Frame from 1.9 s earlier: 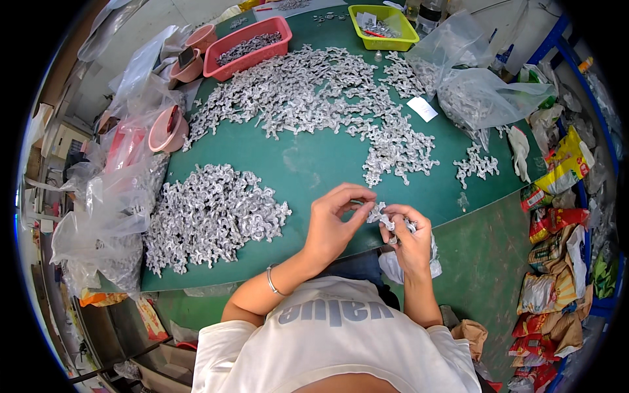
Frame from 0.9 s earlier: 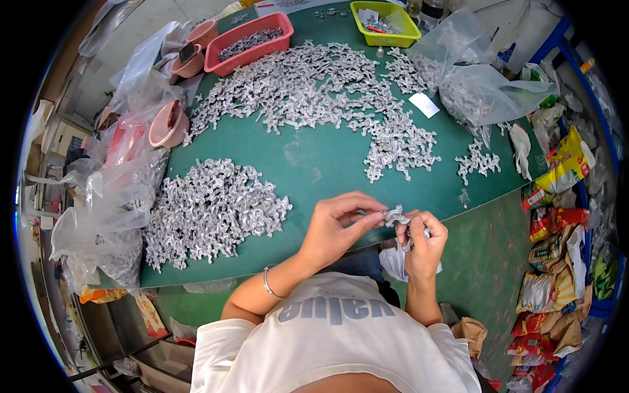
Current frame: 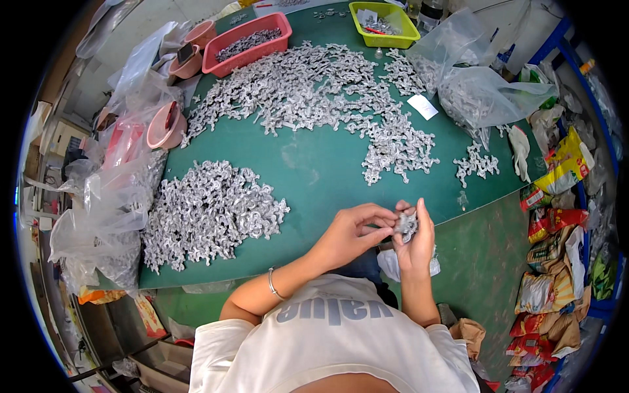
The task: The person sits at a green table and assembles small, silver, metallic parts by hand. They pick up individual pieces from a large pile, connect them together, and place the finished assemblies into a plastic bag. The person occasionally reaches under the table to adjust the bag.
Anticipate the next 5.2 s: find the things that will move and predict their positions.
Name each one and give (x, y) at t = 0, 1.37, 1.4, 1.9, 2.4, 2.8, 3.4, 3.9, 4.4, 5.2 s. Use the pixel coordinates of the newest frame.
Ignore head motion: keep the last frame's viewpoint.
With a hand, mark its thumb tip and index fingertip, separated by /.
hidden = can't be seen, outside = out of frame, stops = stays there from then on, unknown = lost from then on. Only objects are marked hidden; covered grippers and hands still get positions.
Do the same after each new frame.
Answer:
handful of silver metal parts: (407, 229) (419, 232) (418, 232) (420, 242) (427, 259) (428, 259) (405, 234) (409, 218) (405, 226) (391, 215)
silver metal part: hidden (384, 222) (384, 222) (386, 230) (397, 239) (398, 237) (404, 215) hidden hidden hidden
silver metal part: hidden hidden hidden hidden hidden hidden (366, 175) (366, 173) (351, 174) (125, 228)
left hand: (387, 228)/(391, 213) (372, 231)/(384, 199) (372, 232)/(384, 199) (372, 239)/(383, 203) (380, 245)/(394, 225) (383, 240)/(394, 222) (393, 231)/(393, 233) (368, 184)/(363, 165) (347, 170)/(352, 162) (129, 230)/(119, 227)
right hand: (423, 200)/(407, 208) (402, 224)/(398, 213) (402, 225)/(398, 214) (402, 240)/(403, 228) (403, 260)/(415, 245) (402, 257)/(416, 245) (414, 211)/(407, 204) (416, 207)/(412, 185) (414, 200)/(407, 194) (391, 196)/(386, 191)

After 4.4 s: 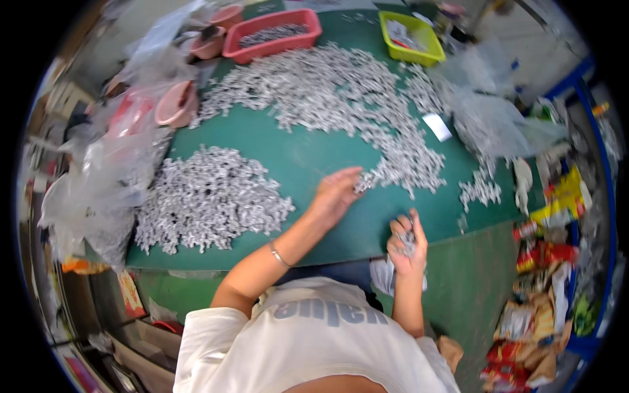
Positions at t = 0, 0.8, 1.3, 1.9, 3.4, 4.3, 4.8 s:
handful of silver metal parts: (406, 242) (392, 229) (386, 239) (423, 279) hidden hidden hidden
silver metal part: (362, 184) (120, 202) hidden hidden hidden hidden hidden
left hand: (358, 179)/(363, 172) (125, 205)/(115, 200) (114, 170)/(106, 164) (191, 197)/(192, 185) (221, 238)/(196, 232) (326, 128)/(310, 109) (343, 164)/(335, 137)
right hand: (418, 218)/(413, 212) (396, 211)/(392, 205) (383, 229)/(378, 217) (434, 269)/(433, 269) (264, 210)/(276, 186) (374, 83)/(387, 73) (346, 113)/(353, 102)

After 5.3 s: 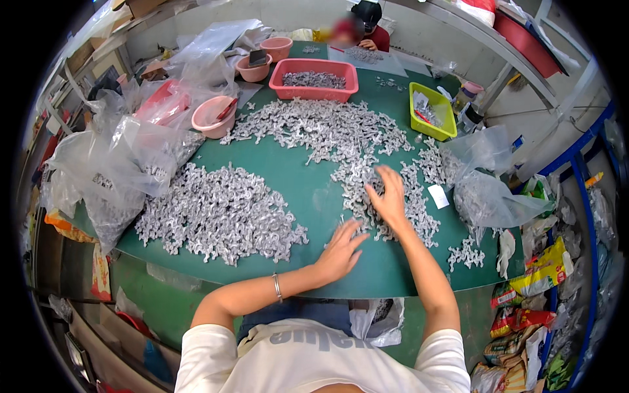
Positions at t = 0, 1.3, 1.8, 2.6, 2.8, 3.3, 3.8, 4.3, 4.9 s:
silver metal part: hidden (364, 256) (368, 275) (371, 293) (372, 289) (371, 283) (371, 278) (393, 273) (445, 265)
loose spread of silver metal parts: (349, 149) (355, 161) stops
left hand: (359, 254)/(367, 235) (351, 270)/(358, 243) (352, 276)/(358, 266) (354, 302)/(361, 283) (354, 297)/(358, 284) (351, 284)/(356, 283) (356, 288)/(360, 279) (365, 240)/(368, 229) (347, 264)/(350, 251)
right hand: (369, 186)/(377, 172) (374, 260)/(373, 255) (380, 281)/(378, 269) (387, 289)/(380, 279) (387, 287)/(382, 286) (385, 280)/(379, 279) (383, 272)/(379, 261) (401, 265)/(390, 263) (445, 260)/(440, 260)

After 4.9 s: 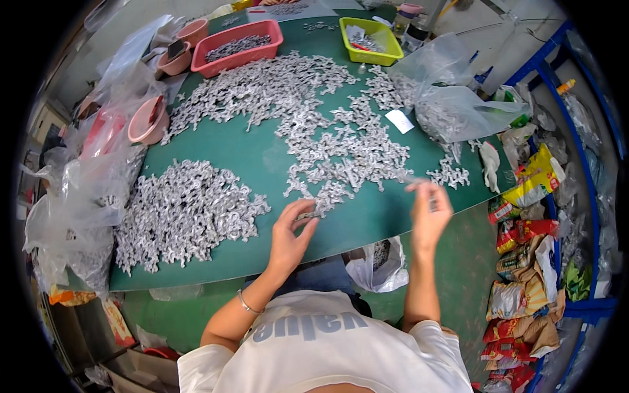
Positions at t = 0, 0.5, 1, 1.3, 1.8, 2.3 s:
silver metal part: hidden hidden (354, 178) (371, 184) hidden hidden
left hand: (315, 221)/(314, 205) (313, 225)/(313, 211) (337, 192)/(331, 176) (323, 193)/(324, 180) (323, 192)/(326, 177) (287, 171)/(282, 152)
right hand: (422, 186)/(416, 188) (512, 123)/(512, 119) (362, 185)/(366, 177) (366, 181)/(367, 179) (509, 131)/(509, 126) (388, 182)/(381, 180)

